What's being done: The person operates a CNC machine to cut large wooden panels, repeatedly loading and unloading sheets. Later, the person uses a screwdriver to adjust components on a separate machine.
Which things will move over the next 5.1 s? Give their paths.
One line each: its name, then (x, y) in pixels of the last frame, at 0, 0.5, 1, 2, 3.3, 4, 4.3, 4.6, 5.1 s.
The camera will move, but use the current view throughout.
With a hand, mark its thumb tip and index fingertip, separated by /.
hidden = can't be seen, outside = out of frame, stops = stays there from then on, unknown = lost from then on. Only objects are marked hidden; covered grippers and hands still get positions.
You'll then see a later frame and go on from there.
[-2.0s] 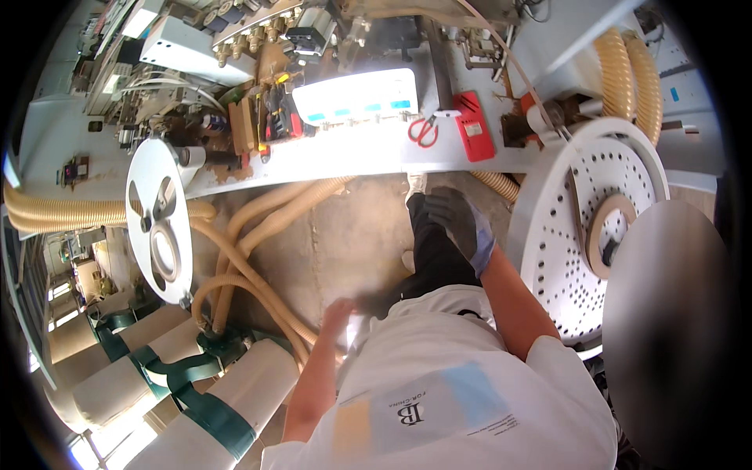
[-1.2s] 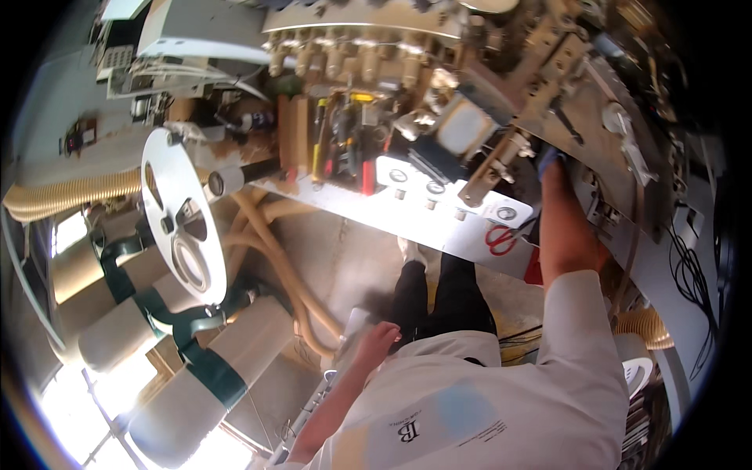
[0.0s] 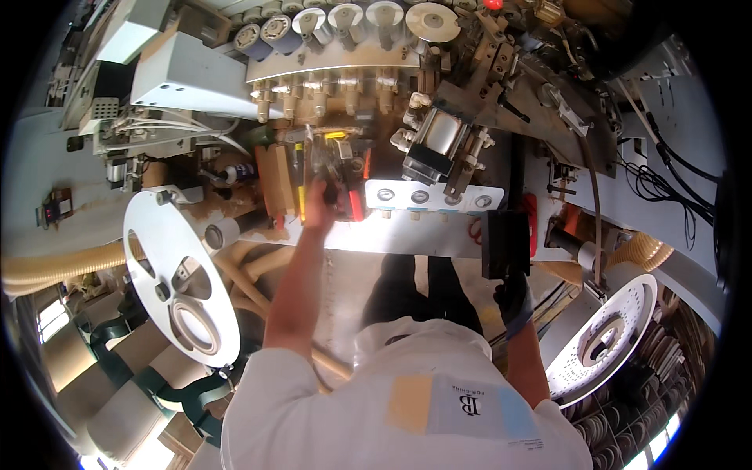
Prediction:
black rectangular metal tray with handle: (505, 243) (511, 210) (488, 156) hidden (489, 165) stops
long screwdriver with black handle: (322, 173) (355, 232) (393, 286) (430, 291) (393, 267) (389, 264) stops
hammer with yellow and black handle: (298, 176) (298, 176) (298, 176) (301, 176) (369, 291) (373, 285) (382, 297) (381, 292) (384, 277)
left hand: (322, 180)/(332, 177) (352, 260)/(373, 250) (393, 303)/(405, 295) (308, 209)/(301, 199) (356, 311)/(360, 297) (364, 297)/(366, 286) (367, 306)/(366, 298) (369, 297)/(369, 291) (372, 289)/(371, 283)
right hand: (519, 269)/(513, 273) (521, 226)/(515, 228) (491, 149)/(483, 153) (428, 310)/(432, 303) (389, 281)/(401, 279) (382, 280)/(394, 276) (383, 275)/(394, 271) stops

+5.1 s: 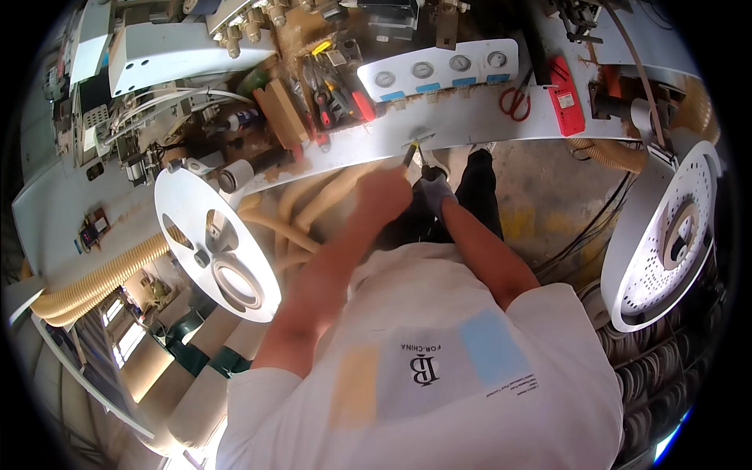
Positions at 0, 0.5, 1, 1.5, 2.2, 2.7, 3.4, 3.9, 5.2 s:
right hand: (419, 181)/(433, 178) (420, 180)/(434, 176) (422, 166)/(412, 184) (422, 167)/(421, 181) (424, 165)/(423, 178) (423, 164)/(423, 180) (427, 164)/(422, 179) (422, 167)/(420, 180) (423, 162)/(424, 170)

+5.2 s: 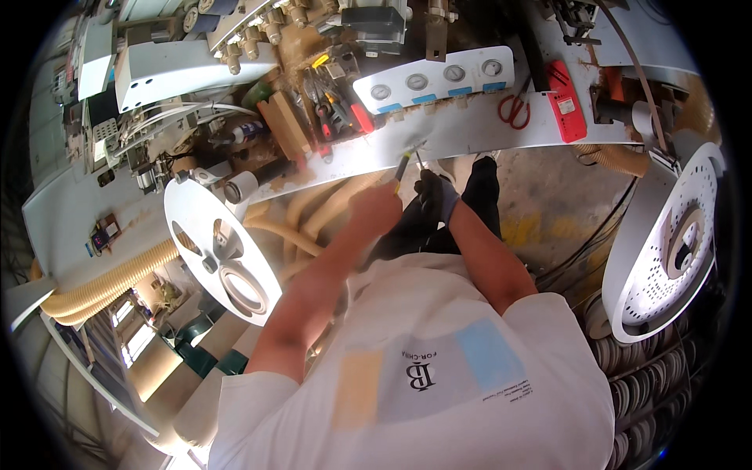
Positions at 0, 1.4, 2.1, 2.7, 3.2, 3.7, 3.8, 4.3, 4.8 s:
black rectangular metal tray with handle: (479, 28) (479, 28) (479, 28) (479, 28) (479, 28) (479, 28) (479, 28) (492, 35) (501, 27)
long screwdriver with black handle: (423, 170) (464, 178) (449, 183) (434, 168) (450, 194) (472, 169) (465, 157) (464, 194) (464, 58)
hammer with yellow and black handle: (397, 177) (344, 187) (299, 205) (305, 122) stops
left hand: (394, 197)/(394, 189) (335, 205)/(338, 194) (299, 230)/(298, 225) (411, 209)/(407, 187) (436, 236)/(432, 209) (452, 211)/(448, 193) (455, 202)/(450, 185) (467, 219)/(454, 193) (466, 123)/(442, 76)
right hand: (423, 172)/(425, 180) (467, 198)/(478, 191) (458, 198)/(464, 187) (431, 201)/(432, 177) (478, 161)/(465, 158) (571, 182)/(562, 179) (561, 154)/(554, 152) (499, 49)/(504, 55) (508, 31)/(499, 40)

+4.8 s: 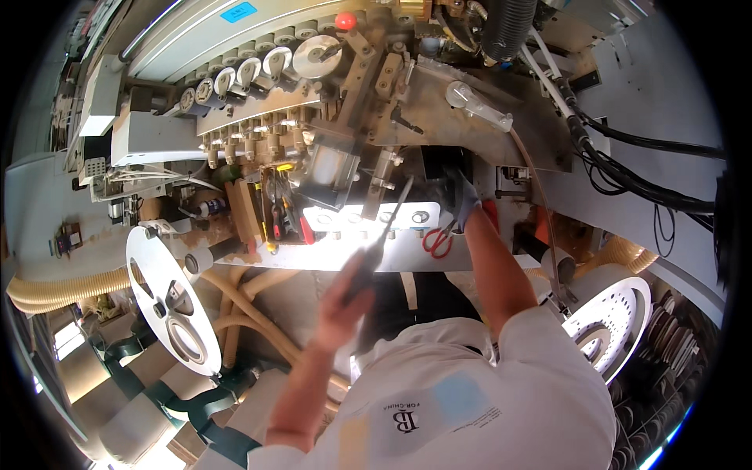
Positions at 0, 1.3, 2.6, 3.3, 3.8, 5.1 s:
black rectangular metal tray with handle: (443, 172) (468, 229) (488, 240) (545, 239) (509, 256) (511, 246)
long screwdriver with black handle: (380, 241) hidden (389, 229) (347, 237) (419, 81) (414, 43)
left hand: (366, 293)/(359, 254) (435, 59)/(427, 54) (352, 248)/(386, 229) (317, 273)/(332, 246) (422, 98)/(416, 75) (414, 53)/(411, 51)
right hand: (452, 168)/(441, 176) (481, 249)/(474, 246) (501, 256)/(496, 246) (542, 264)/(534, 260) (521, 280)/(513, 269) (517, 271)/(516, 257)

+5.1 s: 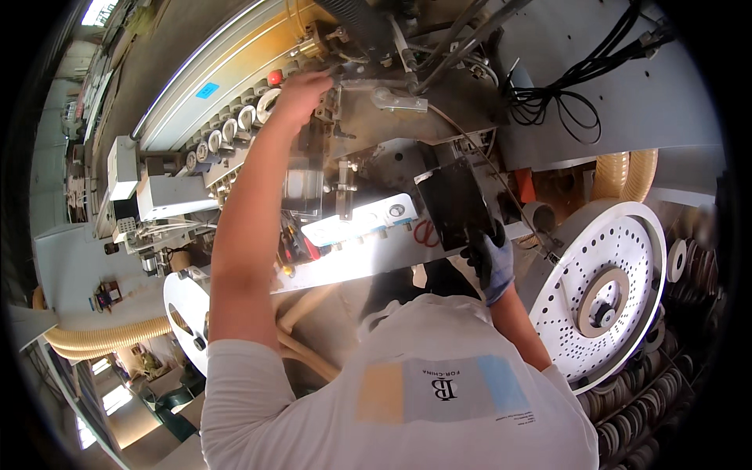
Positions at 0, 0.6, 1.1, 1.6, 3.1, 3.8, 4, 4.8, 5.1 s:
black rectangular metal tray with handle: (454, 203) (428, 191) (429, 210) (465, 198) (455, 186) (429, 177) (421, 190) (419, 191) (415, 201)
long screwdriver with black handle: (329, 73) (345, 195) (324, 230) (328, 124) (339, 72) (345, 205) (340, 220) (345, 239) (333, 251)
left hand: (329, 81)/(331, 79) (319, 223)/(328, 192) (298, 257)/(310, 238) (332, 143)/(324, 125) (339, 79)/(339, 80) (318, 242)/(324, 206) (316, 251)/(329, 225) (317, 269)/(328, 268) (302, 264)/(320, 276)
right hand: (480, 228)/(479, 217) (455, 214)/(450, 206) (461, 240)/(452, 226) (482, 230)/(478, 220) (480, 214)/(478, 204) (456, 204)/(451, 196) (453, 211)/(450, 200) (445, 215)/(443, 205) (451, 223)/(447, 211)

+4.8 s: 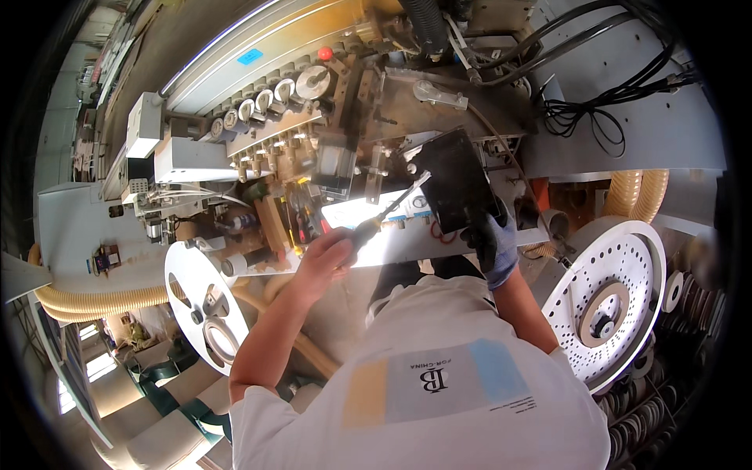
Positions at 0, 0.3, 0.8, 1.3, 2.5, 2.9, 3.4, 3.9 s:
black rectangular metal tray with handle: (455, 181) (449, 190) (439, 186) (425, 203) (453, 167) (472, 167) (447, 175) (488, 167)
long screwdriver with black handle: (380, 217) (362, 229) (378, 217) (353, 246) (348, 236) (362, 246) (390, 228) (372, 114)
left hand: (349, 243)/(358, 245) (329, 239)/(345, 253) (355, 248)/(358, 236) (335, 268)/(335, 259) (342, 261)/(335, 237) (348, 270)/(352, 246) (371, 258)/(379, 230) (368, 141)/(361, 120)
right hand: (478, 206)/(474, 198) (482, 215)/(477, 204) (464, 212)/(459, 206) (460, 228)/(459, 207) (479, 200)/(468, 199) (480, 210)/(472, 205) (462, 220)/(458, 207) (504, 197)/(499, 193)

